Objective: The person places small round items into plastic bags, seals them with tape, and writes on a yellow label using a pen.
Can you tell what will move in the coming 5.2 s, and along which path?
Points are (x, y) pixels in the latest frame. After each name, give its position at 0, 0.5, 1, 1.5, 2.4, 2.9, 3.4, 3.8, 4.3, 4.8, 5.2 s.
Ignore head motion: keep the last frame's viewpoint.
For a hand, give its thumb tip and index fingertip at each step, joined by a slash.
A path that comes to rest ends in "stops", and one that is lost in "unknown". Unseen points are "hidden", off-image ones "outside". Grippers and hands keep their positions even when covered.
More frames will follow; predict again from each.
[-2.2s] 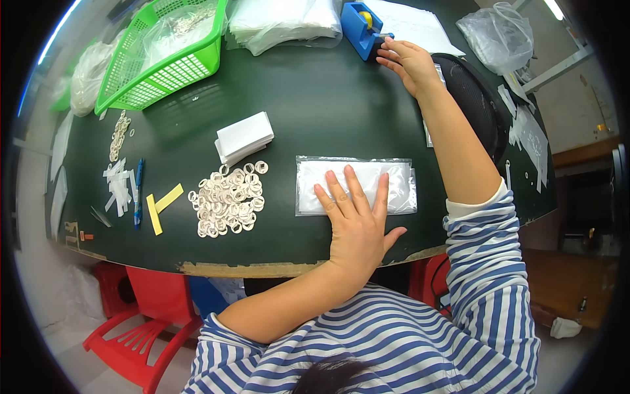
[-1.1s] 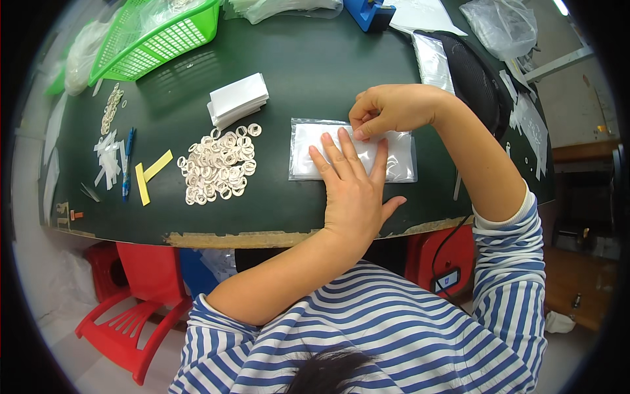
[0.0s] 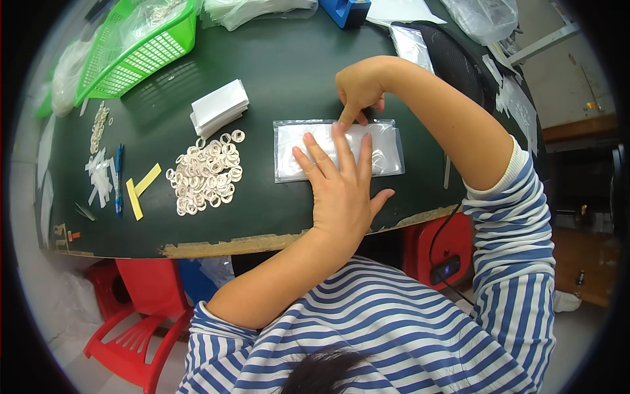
clear plastic packet with white sheets: (339, 151) (340, 149) (347, 154) (403, 72) (455, 63) (537, 102) hidden hidden hidden hidden hidden
stack of sealed clear packets: (415, 55) (415, 55) (415, 55) (415, 55) (455, 62) (531, 107) hidden hidden hidden hidden hidden
translucent plastic carrier bag: (482, 16) (482, 16) (482, 16) (482, 16) (493, 15) (497, 25) (531, 19) (506, 19) (506, 17) (511, 21) (478, 30)
left hand: (386, 189)/(366, 136) (386, 190)/(364, 139) (321, 166)/(313, 104) (397, 44)/(379, 62) (456, 57)/(453, 63) (484, 22)/(457, 6) (482, 7)/(481, 1) (481, 14)/outside outside outside unknown
right hand: (343, 130)/(364, 122) (356, 140)/(364, 118) (341, 165)/(352, 137) (391, 62)/(421, 63) (476, 63)/(475, 57) (532, 95)/(521, 90) (458, 17)/(461, 5) (484, 49)/(477, 15) outside (448, 25)/outside outside/(465, 20)

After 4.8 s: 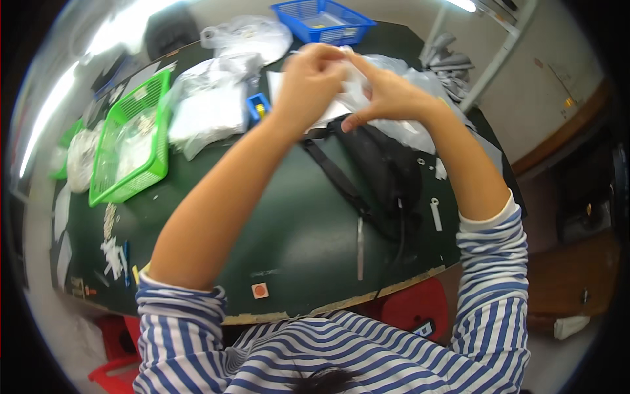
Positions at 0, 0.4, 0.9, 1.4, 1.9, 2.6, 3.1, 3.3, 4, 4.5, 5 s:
translucent plastic carrier bag: (399, 103) (400, 109) (392, 105) (402, 110) (403, 99) (414, 109) (410, 110) (404, 105) (401, 112) stops
yellow label strip: (147, 265) (147, 265) (147, 265) (147, 265) (147, 265) (147, 265) (147, 265) (147, 265) (147, 265) (145, 281) (169, 298)
blue pen: (126, 263) (126, 263) (126, 263) (126, 263) (126, 263) (126, 263) (126, 263) (126, 263) (126, 263) (129, 265) (182, 210)
left hand: (348, 70)/(346, 62) (372, 375)/(344, 379) outside (381, 365)/(355, 369) (363, 119)/(374, 90) (381, 106)/(390, 121) (374, 99)/(377, 104) (342, 101)/(328, 97) (143, 286)/(139, 287) (154, 290)/(149, 291) (176, 306)/(173, 298)
right hand: (345, 130)/(349, 63) (382, 77)/(392, 99) (362, 80)/(376, 100) (378, 87)/(389, 108) (371, 110)/(369, 126) (380, 137)/(377, 133) (403, 126)/(402, 131) (425, 149)/(422, 128) (218, 290)/(223, 283) (136, 252)/(130, 251) (205, 175)/(219, 223)

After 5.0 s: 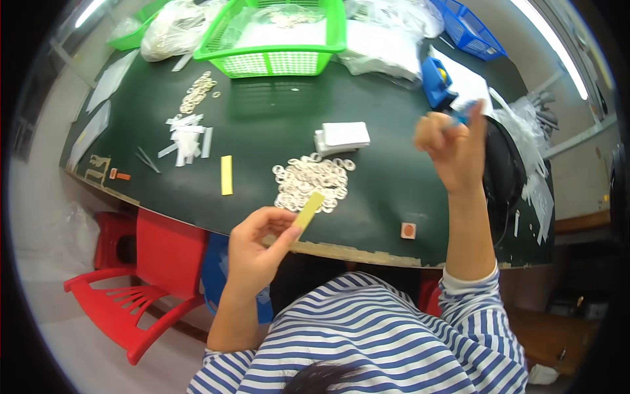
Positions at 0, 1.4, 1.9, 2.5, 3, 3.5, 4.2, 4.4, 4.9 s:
yellow label strip: (307, 213) (437, 209) (456, 181) (427, 177) (414, 177) stops
blue pen: (461, 116) (473, 209) (471, 222) (450, 178) (461, 174) (445, 181) stops
left hand: (297, 227)/(293, 215) (426, 215)/(423, 224) (416, 179)/(418, 190) (411, 181)/(412, 170) (399, 210)/(406, 187) (404, 222)/(403, 191) stops
right hand: (468, 100)/(445, 147) (443, 199)/(451, 193) (443, 206)/(454, 202) (424, 175)/(431, 162) (443, 156)/(423, 159) (414, 172)/(425, 186) stops

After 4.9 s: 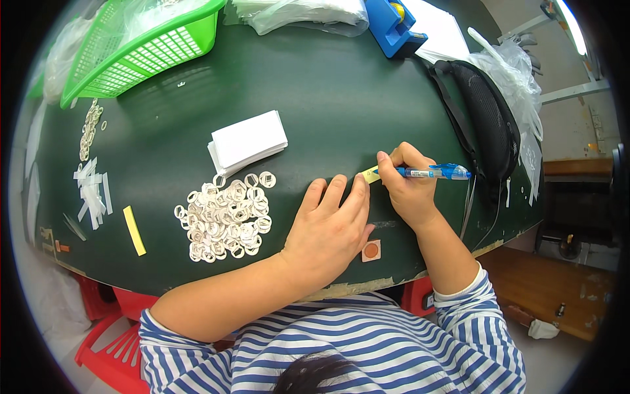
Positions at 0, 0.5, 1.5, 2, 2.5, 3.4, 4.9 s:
blue pen: (422, 172) (422, 173) (427, 178) (422, 177) (416, 181) (417, 181) (436, 166)
left hand: (363, 228)/(361, 189) (364, 228)/(361, 189) (383, 226)/(370, 191) (376, 225)/(363, 189) stops
right hand: (376, 155)/(396, 173) (379, 154)/(399, 173) (387, 162)/(399, 178) (379, 160)/(392, 177) (371, 165)/(388, 181) (374, 163)/(389, 180) (393, 139)/(403, 153)

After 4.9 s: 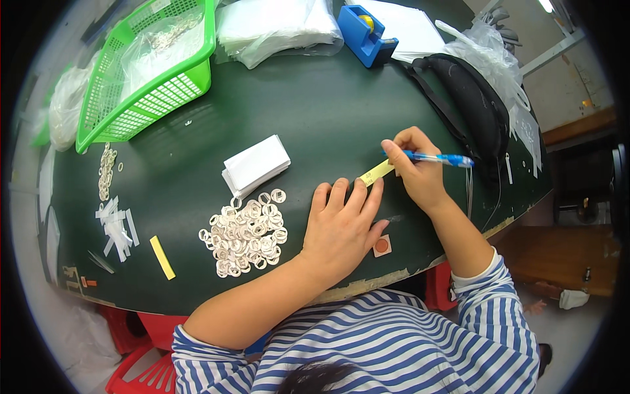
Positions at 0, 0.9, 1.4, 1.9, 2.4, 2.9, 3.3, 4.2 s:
right hand: (384, 142)/(396, 153) (381, 152)/(398, 166) (384, 153)/(400, 165) unknown

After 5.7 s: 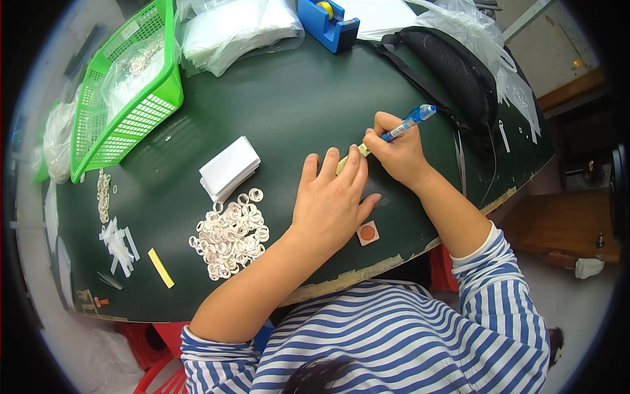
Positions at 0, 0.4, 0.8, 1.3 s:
blue pen: (403, 127) (411, 125) (323, 115) (337, 103)
right hand: (365, 131)/(384, 141) (364, 120)/(378, 128) (333, 94)/(332, 83) (355, 142)/(365, 139)

